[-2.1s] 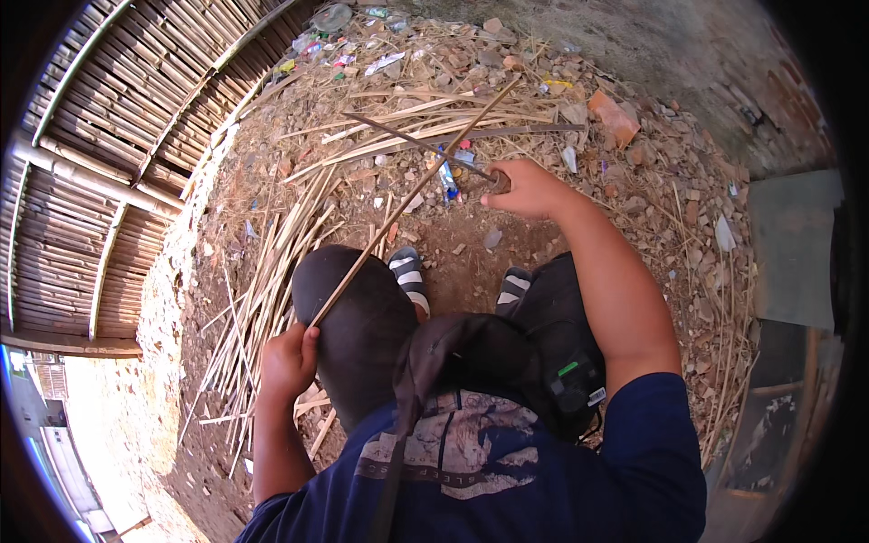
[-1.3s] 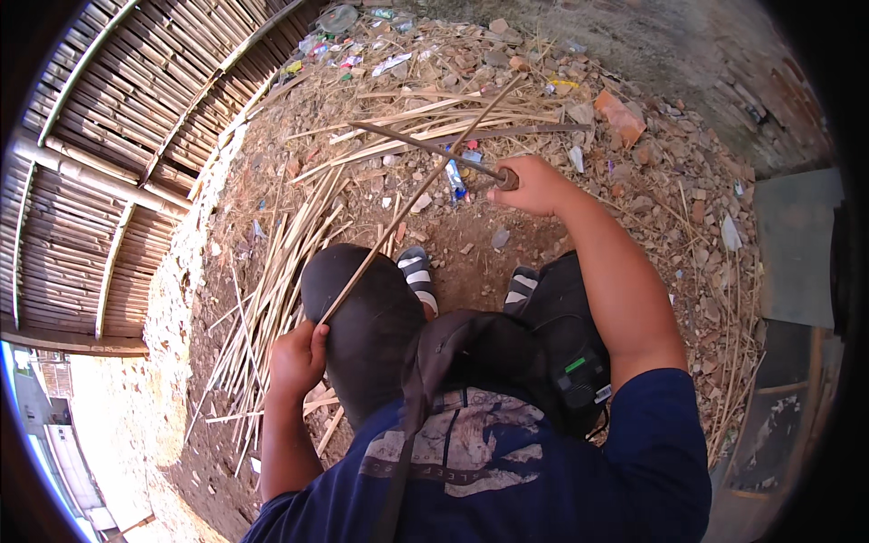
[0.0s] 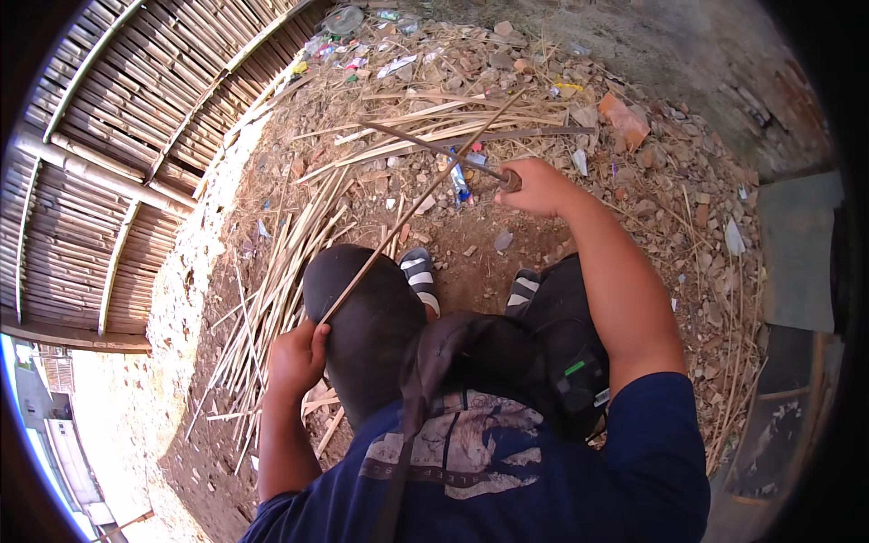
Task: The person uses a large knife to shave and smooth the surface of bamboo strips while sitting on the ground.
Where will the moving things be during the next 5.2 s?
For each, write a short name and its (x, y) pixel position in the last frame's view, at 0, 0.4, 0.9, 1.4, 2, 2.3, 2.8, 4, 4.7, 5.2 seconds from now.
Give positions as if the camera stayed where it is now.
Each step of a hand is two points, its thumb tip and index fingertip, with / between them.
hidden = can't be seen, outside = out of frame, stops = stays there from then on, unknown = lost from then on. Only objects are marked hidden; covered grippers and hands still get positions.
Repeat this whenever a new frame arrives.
large knife with wooden handle: (443, 151) (435, 174) (446, 153) (434, 169) (447, 147) (430, 168) (422, 185) (457, 126) (437, 160) (437, 160)
left hand: (324, 326)/(313, 341) (325, 326)/(313, 344) (324, 327)/(313, 342) (323, 324)/(315, 340) (321, 321)/(315, 339) (323, 324)/(314, 341) (322, 326)/(311, 341) (323, 327)/(313, 341) (326, 342)/(318, 358) (325, 339)/(318, 355)
right hand: (503, 198)/(508, 182) (503, 206)/(506, 186) (503, 200)/(508, 179) (495, 207)/(500, 189) (497, 192)/(505, 181) (493, 202)/(500, 189) (489, 210)/(494, 189) (506, 184)/(515, 172) (493, 203)/(503, 191) (488, 208)/(496, 191)

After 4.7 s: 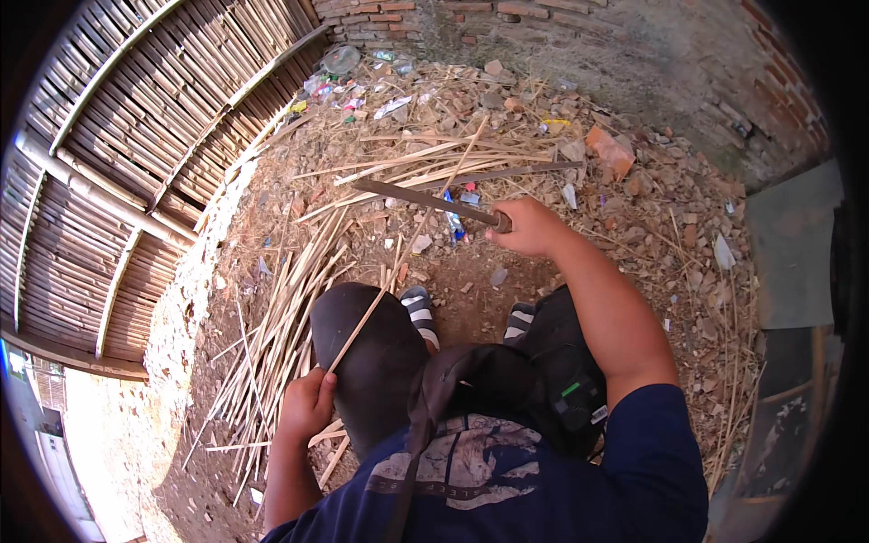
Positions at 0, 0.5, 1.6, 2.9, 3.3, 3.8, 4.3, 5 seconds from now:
large knife with wooden handle: (434, 202) (434, 203) (433, 230) (425, 243) (493, 162) (459, 172) (471, 172) (469, 182)
right hand: (488, 242)/(497, 230) (483, 247)/(490, 230) (482, 279)/(492, 273) (477, 285)/(476, 274) (503, 216)/(514, 215) (493, 238)/(499, 227) (490, 233)/(498, 225) (491, 244)/(499, 235)

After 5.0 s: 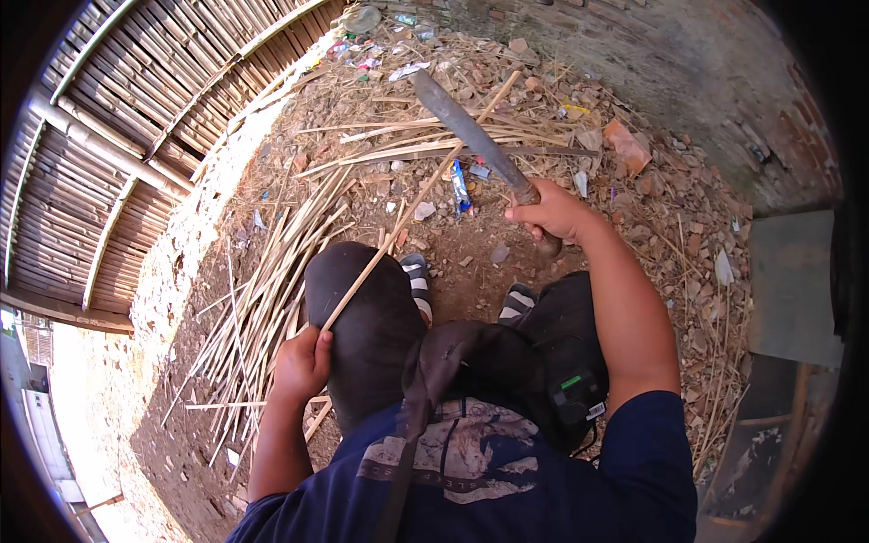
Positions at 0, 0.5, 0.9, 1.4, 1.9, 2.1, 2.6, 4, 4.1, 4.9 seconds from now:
large knife with wooden handle: (490, 152) (510, 140) (509, 140) (504, 143) (485, 156) (516, 145) (520, 139) (439, 199) (449, 179) (537, 140)
right hand: (505, 220)/(514, 211) (516, 207)/(527, 200) (513, 207)/(523, 200) (513, 209)/(522, 201) (512, 222)/(520, 212) (523, 211)/(532, 205) (524, 204)/(531, 197) (493, 247)/(495, 231) (497, 237)/(499, 220) (540, 204)/(546, 195)

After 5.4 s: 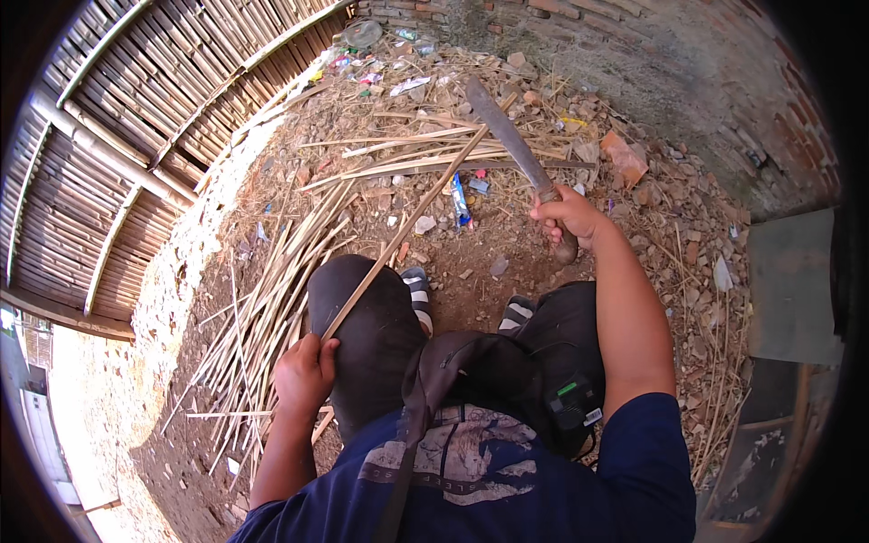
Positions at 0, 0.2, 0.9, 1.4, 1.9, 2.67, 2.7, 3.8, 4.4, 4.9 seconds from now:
large knife with wooden handle: (524, 157) (491, 195) (467, 197) (467, 205) (477, 196) (512, 158) stops
right hand: (532, 219)/(539, 212) (521, 240)/(526, 232) (508, 252)/(511, 241) (506, 257)/(510, 246) (505, 245)/(512, 236) (519, 215)/(528, 209) (519, 219)/(527, 213) (517, 224)/(523, 214) (521, 230)/(527, 220) (515, 219)/(521, 210)

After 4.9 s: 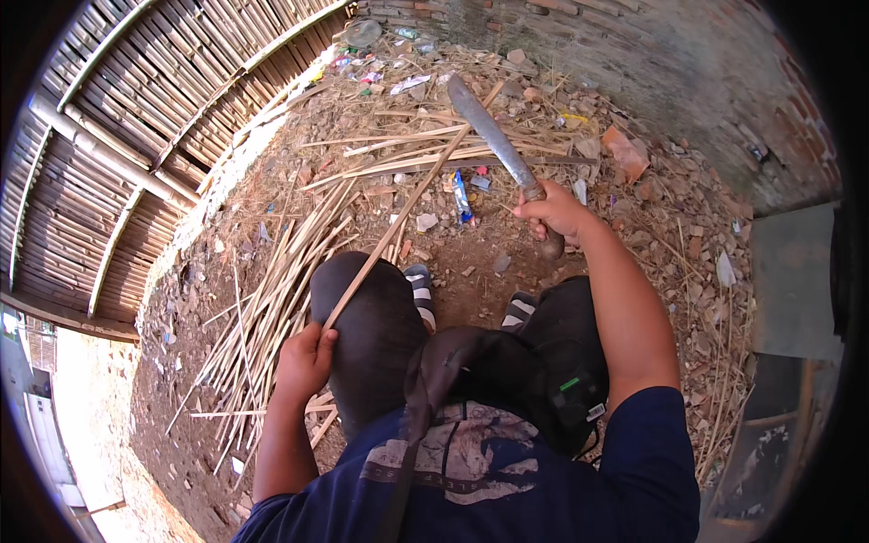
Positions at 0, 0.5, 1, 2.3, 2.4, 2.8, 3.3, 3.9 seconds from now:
large knife with wooden handle: (509, 156) (512, 149) (490, 159) (478, 202) (468, 179) (478, 206) (487, 193) (471, 195)
long thin bamboo strip: (410, 205) (411, 201) (410, 199) (412, 219) (413, 200) (413, 225) (413, 219) (408, 213)
right hand: (515, 215)/(521, 205) (518, 212)/(526, 202) (511, 222)/(517, 213) (511, 245)/(514, 234) (508, 242)/(511, 229) (506, 251)/(510, 241) (514, 241)/(519, 231) (508, 250)/(510, 239)

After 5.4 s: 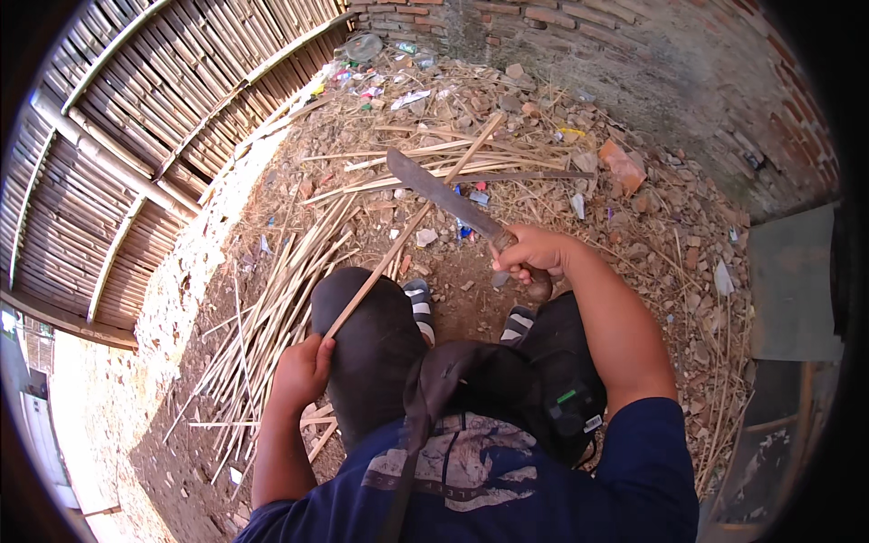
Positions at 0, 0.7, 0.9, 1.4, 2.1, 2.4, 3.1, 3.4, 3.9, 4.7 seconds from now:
large knife with wooden handle: (467, 213) (512, 168) (466, 211) (467, 210) (489, 186) (450, 196) (418, 209) (436, 203) (448, 189) (453, 199)
long thin bamboo strip: (410, 227) (414, 219) (410, 221) (410, 219) (411, 219) (404, 207) (409, 215) (410, 220) (419, 214) (450, 182)
left hand: (330, 341)/(320, 356) (328, 335)/(320, 354) (327, 336)/(319, 354) (327, 335)/(321, 353) (329, 333)/(321, 353) (328, 334)/(321, 353) (332, 336)/(322, 354) (334, 333)/(324, 352) (342, 329)/(332, 348) (358, 304)/(344, 323)
right hand: (500, 263)/(505, 254) (512, 230)/(519, 223) (497, 263)/(502, 253) (499, 264)/(504, 252) (500, 243)/(508, 235) (484, 249)/(492, 239) (478, 247)/(488, 227) (488, 238)/(496, 220) (500, 223)/(507, 211) (515, 231)/(522, 215)

